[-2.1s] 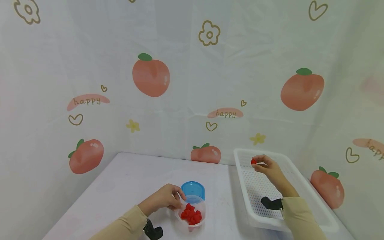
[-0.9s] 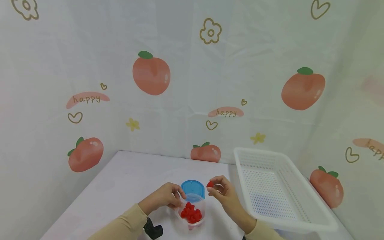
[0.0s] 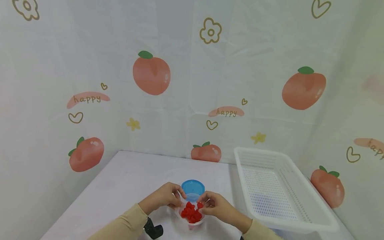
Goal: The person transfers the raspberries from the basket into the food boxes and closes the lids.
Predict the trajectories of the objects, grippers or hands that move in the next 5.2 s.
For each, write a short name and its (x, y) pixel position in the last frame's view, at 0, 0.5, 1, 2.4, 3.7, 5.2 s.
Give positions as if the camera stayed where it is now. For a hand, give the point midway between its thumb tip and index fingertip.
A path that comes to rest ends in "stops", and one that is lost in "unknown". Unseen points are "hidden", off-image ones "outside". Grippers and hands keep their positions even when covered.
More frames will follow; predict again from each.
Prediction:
round blue lid: (193, 189) (193, 189) (193, 189) (193, 189) (193, 190) (195, 171)
left hand: (183, 203) (183, 204) (183, 204) (182, 175) (180, 179) (182, 169)
right hand: (196, 208) (196, 209) (197, 209) (206, 165) (203, 184) (205, 170)

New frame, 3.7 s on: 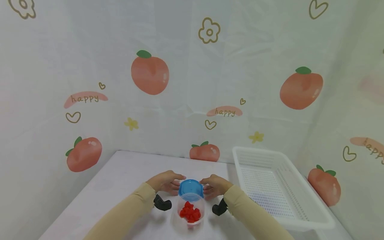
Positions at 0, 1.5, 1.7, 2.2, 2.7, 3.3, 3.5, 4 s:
round blue lid: (191, 189) (194, 171) (195, 167) (194, 169) (193, 175) (193, 188) (193, 191) (193, 199)
left hand: (179, 179) (181, 169) (181, 166) (179, 166) (179, 171) (178, 180) (179, 184) (179, 192)
right hand: (202, 184) (204, 169) (205, 166) (203, 170) (204, 174) (204, 185) (204, 189) (203, 197)

